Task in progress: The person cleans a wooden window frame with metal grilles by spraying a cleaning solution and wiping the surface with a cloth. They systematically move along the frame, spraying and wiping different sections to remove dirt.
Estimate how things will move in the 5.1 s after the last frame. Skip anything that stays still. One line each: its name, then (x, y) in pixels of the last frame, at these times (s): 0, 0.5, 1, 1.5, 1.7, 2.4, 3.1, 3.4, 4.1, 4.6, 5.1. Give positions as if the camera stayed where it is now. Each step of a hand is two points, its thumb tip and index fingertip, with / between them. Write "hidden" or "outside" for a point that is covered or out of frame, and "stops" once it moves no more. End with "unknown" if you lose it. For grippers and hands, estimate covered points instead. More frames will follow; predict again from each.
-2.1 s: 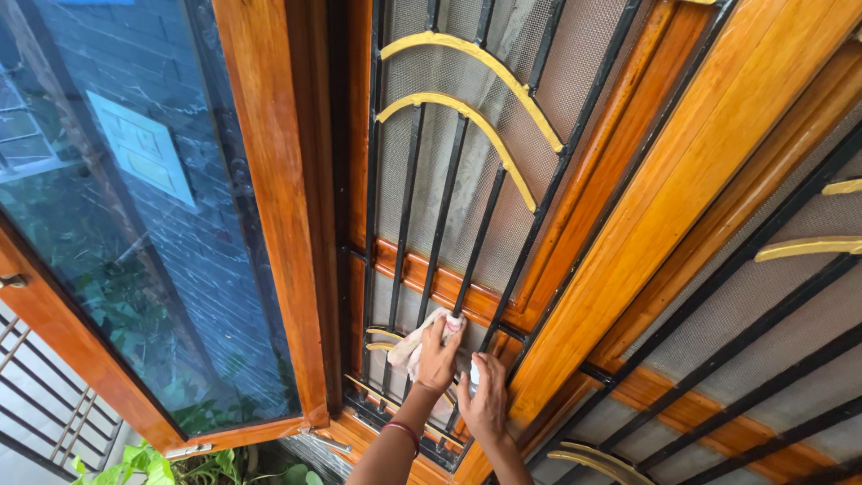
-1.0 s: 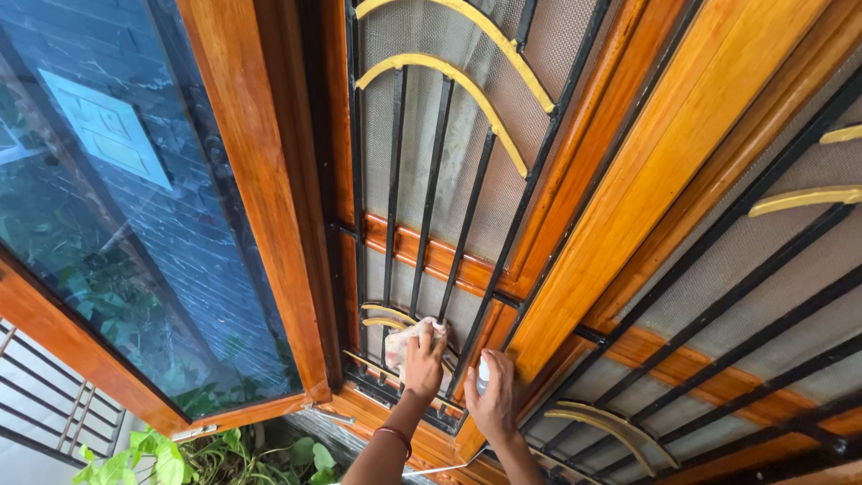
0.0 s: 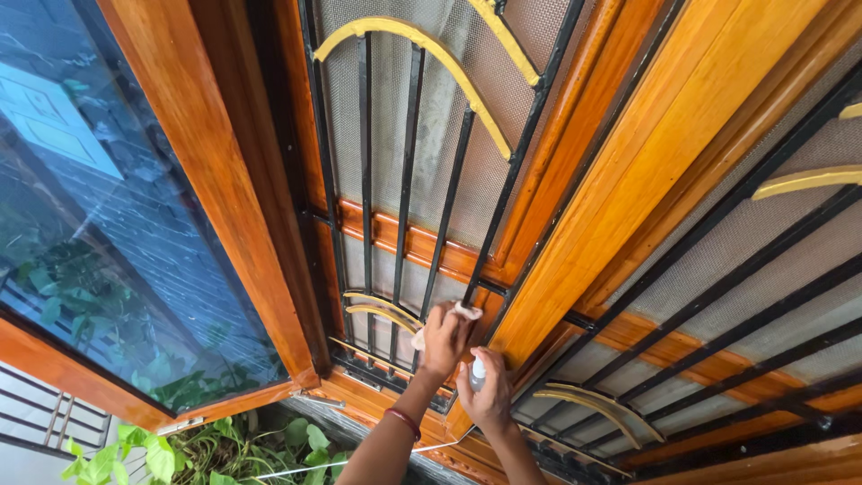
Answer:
pale floral cleaning cloth: (455, 317) (420, 340) (422, 415) (432, 384) (434, 396) (396, 337) (395, 328) (384, 332) (364, 342) (361, 345) (317, 360)
small clear spray bottle: (477, 373) (480, 368) (471, 368) (458, 368) (447, 363) (464, 365) (458, 376) (459, 375) (437, 367) (432, 380) (400, 373)
left hand: (468, 320)/(465, 315) (461, 343)/(465, 333) (426, 377)/(422, 377) (430, 386)/(432, 376) (433, 380)/(435, 364) (404, 359)/(385, 336) (414, 345)/(393, 323) (392, 351)/(372, 332) (377, 362)/(356, 341) (370, 361)/(348, 343) (333, 371)/(307, 358)
right hand: (464, 364)/(479, 350) (467, 358)/(487, 342) (466, 351)/(482, 341) (463, 354)/(495, 335) (441, 359)/(479, 337) (455, 351)/(484, 338) (445, 373)/(469, 352) (447, 368)/(469, 353) (421, 371)/(439, 344) (421, 379)/(431, 359) (395, 376)/(395, 351)

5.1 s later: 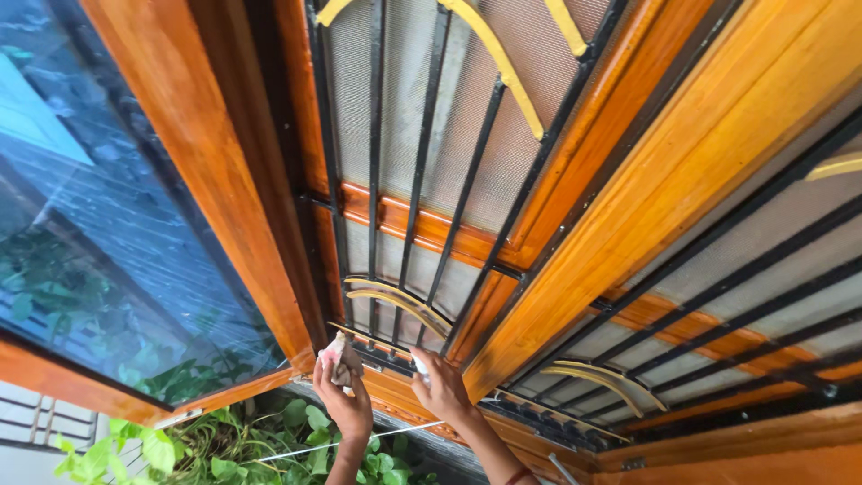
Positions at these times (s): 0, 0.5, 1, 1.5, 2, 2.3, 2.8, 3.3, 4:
pale floral cleaning cloth: (337, 361) (349, 359) (465, 317) (454, 335) (438, 352) (423, 377) (473, 314) (466, 322) (444, 340)
small clear spray bottle: (423, 370) (425, 369) (520, 378) (526, 373) (526, 373) (521, 375) (526, 384) stops
left hand: (354, 372)/(326, 359) (374, 367)/(342, 351) (505, 334)/(505, 311) (488, 350)/(497, 331) (467, 369)/(480, 347) (451, 387)/(466, 356) (472, 327)/(470, 302) (496, 321)/(499, 314) (476, 350)/(481, 337)
right hand: (418, 374)/(417, 349) (416, 374)/(421, 353) (501, 370)/(531, 359) (507, 361)/(536, 354) (509, 361)/(537, 356) (506, 363)/(531, 357) (508, 368)/(534, 363) (510, 370)/(542, 365) (510, 371)/(541, 367)

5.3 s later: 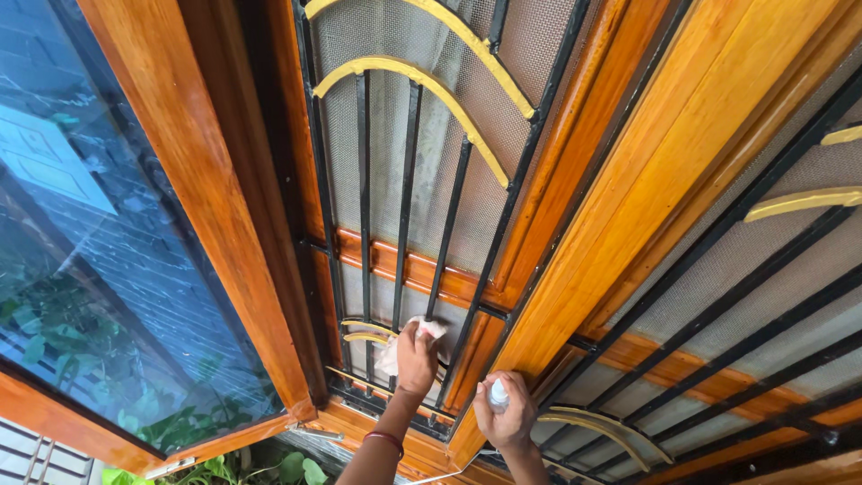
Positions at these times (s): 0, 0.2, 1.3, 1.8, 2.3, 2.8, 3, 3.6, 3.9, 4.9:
pale floral cleaning cloth: (407, 345) (406, 344) (391, 288) (372, 324) (336, 290) (328, 285) (332, 297) (342, 309) (351, 283) (364, 319)
left hand: (432, 338)/(425, 327) (431, 340)/(426, 331) (407, 295)/(402, 283) (402, 328)/(399, 322) (335, 294)/(323, 293) (345, 285)/(335, 276) (344, 297)/(338, 290) (354, 318)/(339, 311) (382, 282)/(368, 275) (377, 331)/(374, 319)

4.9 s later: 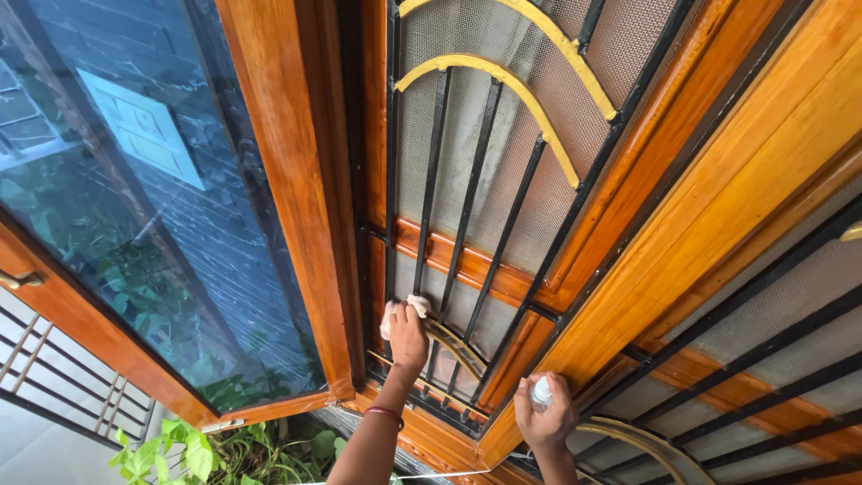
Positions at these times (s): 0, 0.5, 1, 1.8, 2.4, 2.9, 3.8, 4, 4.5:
pale floral cleaning cloth: (407, 309) (413, 304) (451, 331) (462, 359) (477, 347) (432, 378) (379, 306) (378, 325) (372, 320)
small clear spray bottle: (541, 393) (506, 391) (497, 389) (508, 386) (507, 382) (503, 384) stops
left hand: (418, 321)/(416, 309) (420, 325)/(409, 302) (454, 352)/(452, 330) (465, 358)/(461, 338) (472, 360)/(478, 338) (429, 378)/(429, 352) (398, 324)/(391, 303) (396, 350)/(384, 328) (396, 315)/(385, 304)
right hand: (524, 378)/(552, 372) (492, 387)/(502, 362) (484, 384)/(497, 352) (495, 386)/(508, 354) (495, 383)/(507, 352) (489, 385)/(500, 353) stops

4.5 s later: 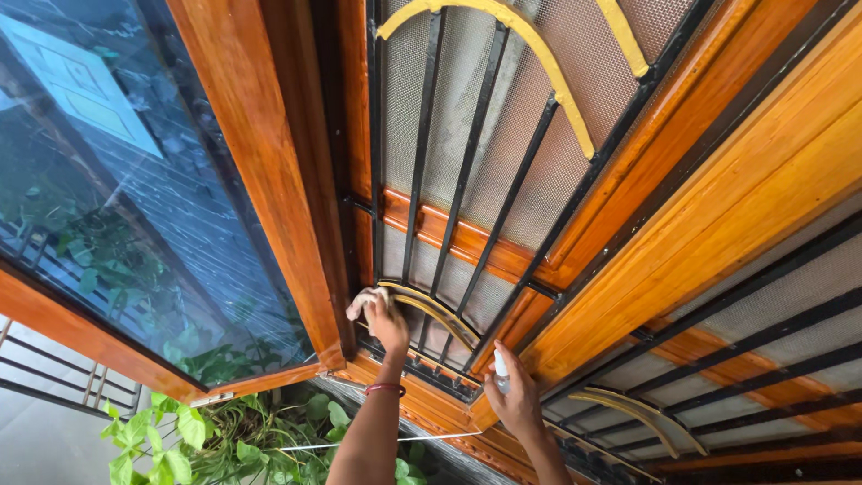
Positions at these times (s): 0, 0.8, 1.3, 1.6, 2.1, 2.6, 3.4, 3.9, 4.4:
pale floral cleaning cloth: (365, 302) (457, 344) (425, 353) (387, 325) (388, 293) (401, 310) (419, 353) (481, 362) (621, 153)
small clear spray bottle: (501, 373) (503, 380) (506, 384) (509, 383) (510, 385) (509, 383) (527, 405) (804, 416) outside
left hand: (391, 296)/(378, 285) (481, 373)/(476, 351) (424, 373)/(414, 352) (402, 310)/(392, 292) (399, 306)/(388, 290) (400, 317)/(395, 292) (451, 360)/(465, 334) (485, 332)/(488, 320) (568, 187)/(591, 120)
right hand: (489, 376)/(498, 342) (492, 384)/(498, 349) (495, 387)/(501, 353) (497, 386)/(504, 351) (497, 389)/(505, 353) (497, 387)/(506, 353) (511, 394)/(537, 362) (784, 367)/outside unknown

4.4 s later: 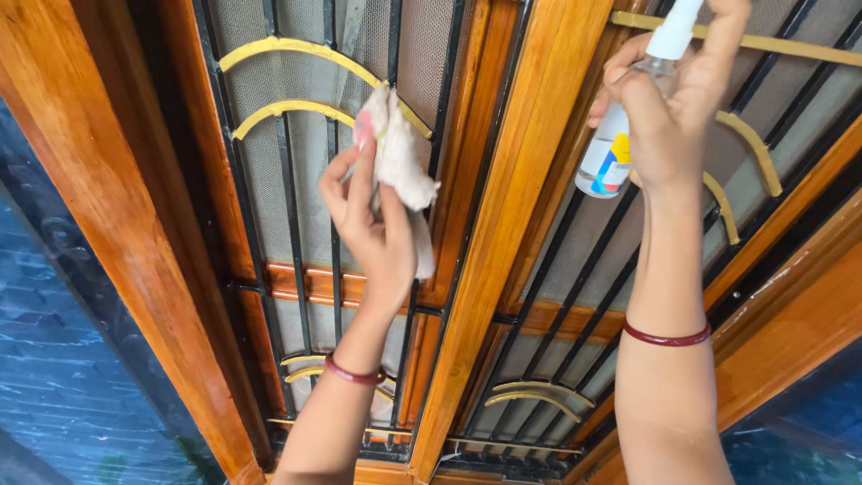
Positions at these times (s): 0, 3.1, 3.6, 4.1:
pale floral cleaning cloth: (397, 155) (490, 102) (486, 102) (482, 103)
small clear spray bottle: (628, 119) (600, 234) (551, 278) (522, 285)
left hand: (380, 185)/(372, 141) (554, 87)/(520, 66) unknown
right hand: (626, 72)/(689, 1) (575, 216)/(613, 153) (525, 268)/(549, 214) (500, 274)/(527, 230)

